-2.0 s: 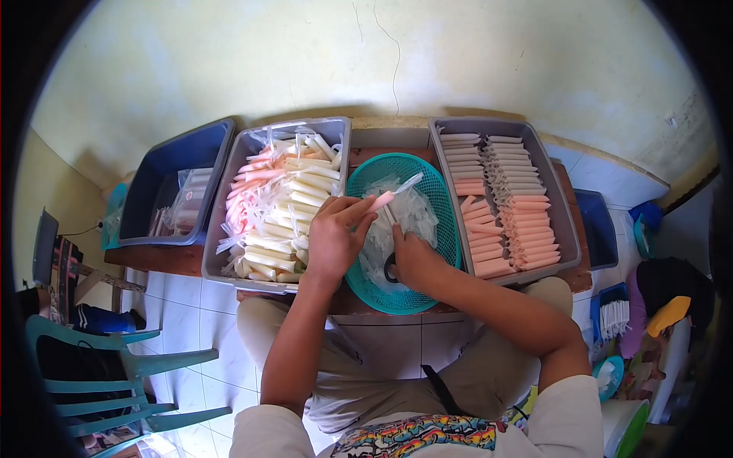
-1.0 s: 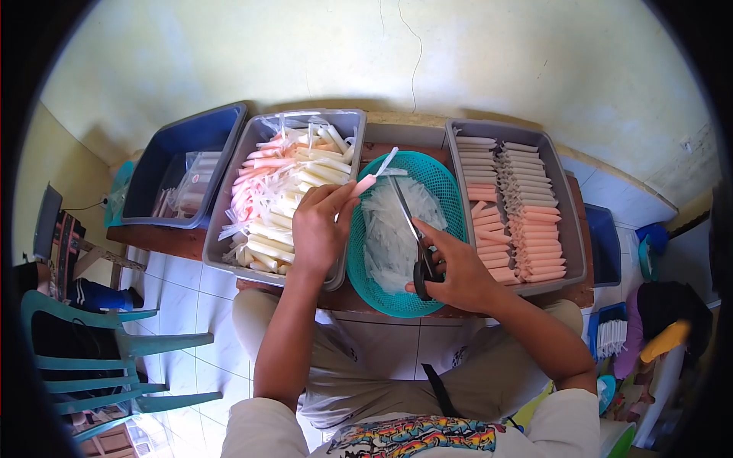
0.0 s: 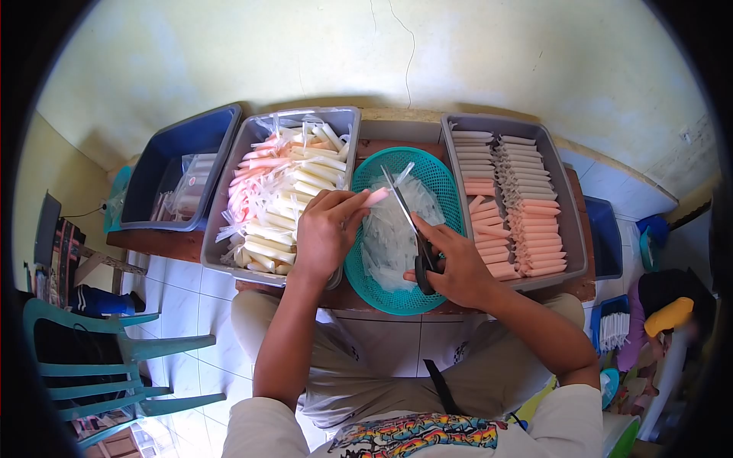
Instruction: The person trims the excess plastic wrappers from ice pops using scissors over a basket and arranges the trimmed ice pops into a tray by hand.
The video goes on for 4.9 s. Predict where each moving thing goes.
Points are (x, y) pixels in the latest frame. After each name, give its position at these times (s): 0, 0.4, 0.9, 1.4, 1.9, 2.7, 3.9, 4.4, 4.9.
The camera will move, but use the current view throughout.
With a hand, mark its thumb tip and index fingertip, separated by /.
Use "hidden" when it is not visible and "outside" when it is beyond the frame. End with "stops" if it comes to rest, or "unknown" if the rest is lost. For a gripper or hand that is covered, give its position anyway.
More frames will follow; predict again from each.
black-handled scissors: (417, 236) (418, 237) (418, 243) (415, 245) (417, 243) (397, 235) (408, 241) stops
pink ice pop: (370, 200) (369, 201) (367, 201) (367, 204) (365, 200) (367, 200) (433, 216) (542, 203) (537, 204)
right hand: (404, 279)/(414, 214) (408, 280)/(412, 214) (406, 281)/(412, 222) (403, 276)/(409, 219) (404, 269)/(408, 219) (405, 257)/(403, 224) (451, 235)/(456, 221) (557, 214)/(554, 201) (562, 209)/(555, 206)

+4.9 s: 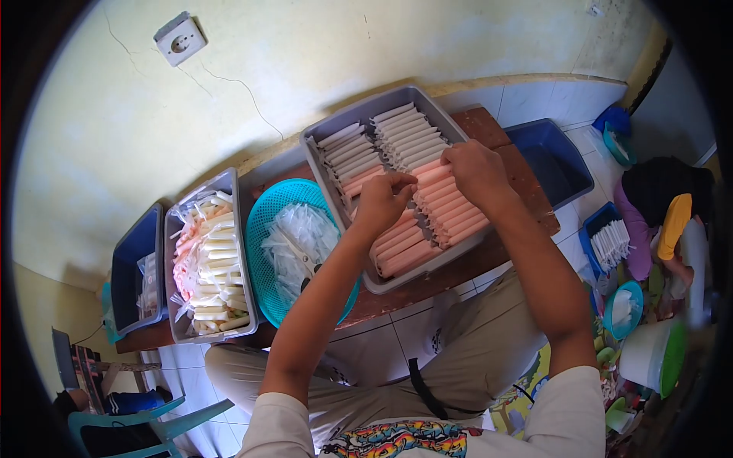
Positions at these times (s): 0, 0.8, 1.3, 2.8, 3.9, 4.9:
pink ice pop: hidden hidden hidden hidden (394, 210) (328, 204)
left hand: (412, 189)/(412, 182) (416, 206)/(418, 185) (413, 213)/(418, 187) (402, 213)/(410, 192) (397, 214)/(391, 202) (328, 218)/(323, 199)
right hand: (454, 160)/(446, 161) (449, 168)/(448, 170) (441, 185)/(435, 170) (427, 199)/(425, 181) (404, 217)/(402, 207) (314, 208)/(306, 180)

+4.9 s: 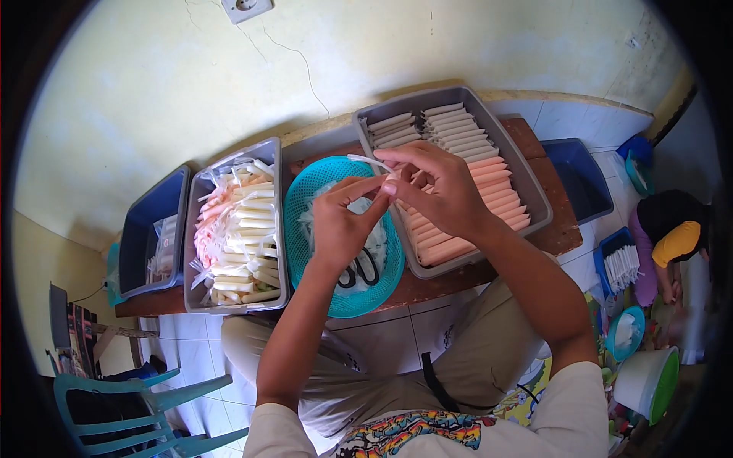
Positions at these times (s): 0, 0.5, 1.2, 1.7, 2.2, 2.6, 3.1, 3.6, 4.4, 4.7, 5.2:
black-handled scissors: (356, 263) (356, 263) (356, 263) (340, 248) (344, 243) (336, 243) (333, 241) (334, 236) (338, 239) stops
pink ice pop: (396, 181) (330, 210) (306, 212) (306, 212) (300, 211) (276, 212) (282, 210) (293, 213) stops
left hand: (389, 196)/(387, 177) (330, 223)/(327, 199) (301, 227)/(297, 204) (302, 227)/(299, 205) (298, 225)/(293, 206) (273, 225)/(266, 207) (279, 222)/(272, 204) (287, 224)/(284, 207) (289, 226)/(291, 208) stops
right hand: (389, 181)/(381, 154) (342, 187)/(342, 185) (326, 201)/(327, 199) (342, 273)/(348, 235) (350, 271)/(350, 229) (350, 272)/(336, 224) (335, 286)/(328, 220) (332, 278)/(333, 216) (332, 279)/(333, 219) (328, 281)/(336, 223) (331, 279)/(337, 224)

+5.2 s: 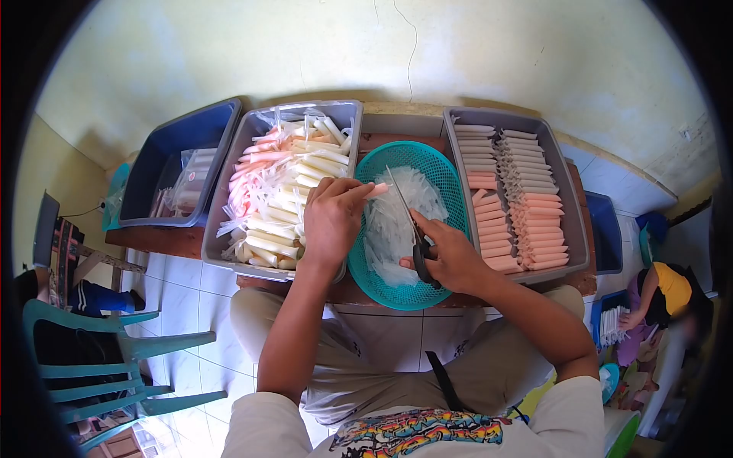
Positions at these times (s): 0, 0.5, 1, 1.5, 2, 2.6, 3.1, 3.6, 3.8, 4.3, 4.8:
pink ice pop: (372, 191) (374, 184) (380, 183) (384, 192) (442, 198) (548, 203) (545, 207) (545, 204) (545, 204) hidden hidden
left hand: (362, 200)/(374, 184) (366, 198)/(370, 175) (381, 195)/(388, 162) (387, 202)/(386, 163) (444, 201)/(429, 164) (535, 197)/(533, 186) (529, 216)/(527, 207) (523, 221)/(517, 210) (519, 224)/(513, 212) stops
right hand: (399, 267)/(414, 212) (399, 258)/(416, 206) (410, 252)/(414, 211) (407, 263)/(411, 221) (453, 230)/(456, 209) (562, 210)/(562, 204) (568, 215)/(561, 213) (560, 214)/(557, 214) (557, 217)/(553, 218) (548, 218)/(549, 217) (555, 214)/(550, 214)

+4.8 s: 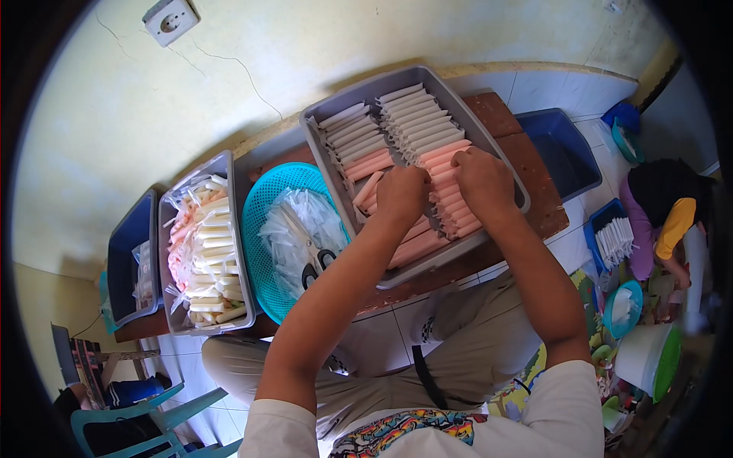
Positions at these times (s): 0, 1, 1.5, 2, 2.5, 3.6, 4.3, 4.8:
pink ice pop: hidden (414, 250) (413, 245) (391, 210) (306, 209) (256, 244) (241, 234) (252, 237)
left hand: (426, 189)/(424, 183) (389, 252)/(393, 247) (397, 256)/(398, 242) (385, 211)/(377, 184) (308, 212)/(302, 190) (263, 258)/(254, 232) (246, 247)/(236, 224) (258, 251)/(246, 235)
right hand: (462, 164)/(459, 166) (433, 244)/(426, 240) (429, 245)/(425, 239) (404, 230)/(400, 213) (316, 230)/(319, 212) (277, 209)/(283, 205) (283, 256)/(290, 222) (313, 280)/(305, 230)

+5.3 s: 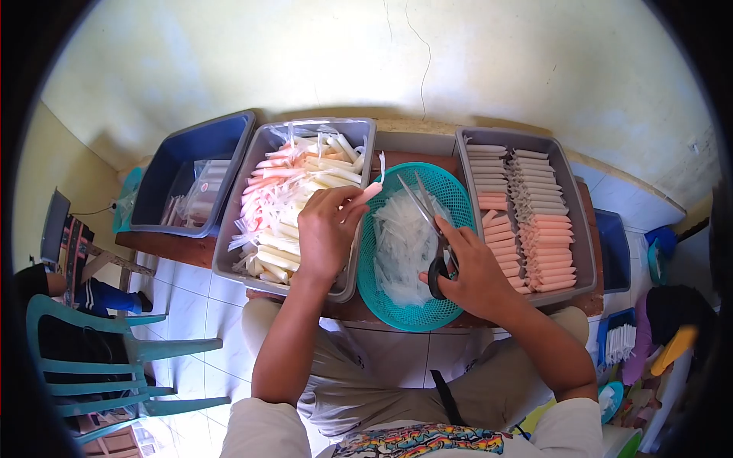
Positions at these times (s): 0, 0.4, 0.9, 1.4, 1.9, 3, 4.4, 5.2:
black-handled scissors: (439, 235) (432, 242) (431, 241) (433, 243) (433, 238) (413, 258) (436, 253) (436, 253)
pink ice pop: (364, 196) (379, 205) (389, 212) (388, 213) (386, 211) (404, 221) (552, 241) (551, 246)
left hand: (364, 207)/(357, 190) (379, 214)/(374, 196) (385, 224)/(384, 206) (381, 225)/(393, 204) (382, 223)/(383, 205) (406, 236)/(404, 191) (545, 248)/(544, 234) (536, 254)/(540, 244)
right hand: (425, 281)/(440, 220) (424, 288)/(433, 222) (424, 284)/(432, 223) (422, 286)/(433, 225) (417, 278)/(436, 225) (415, 282)/(423, 237) (569, 243)/(565, 240) (567, 244)/(564, 245)

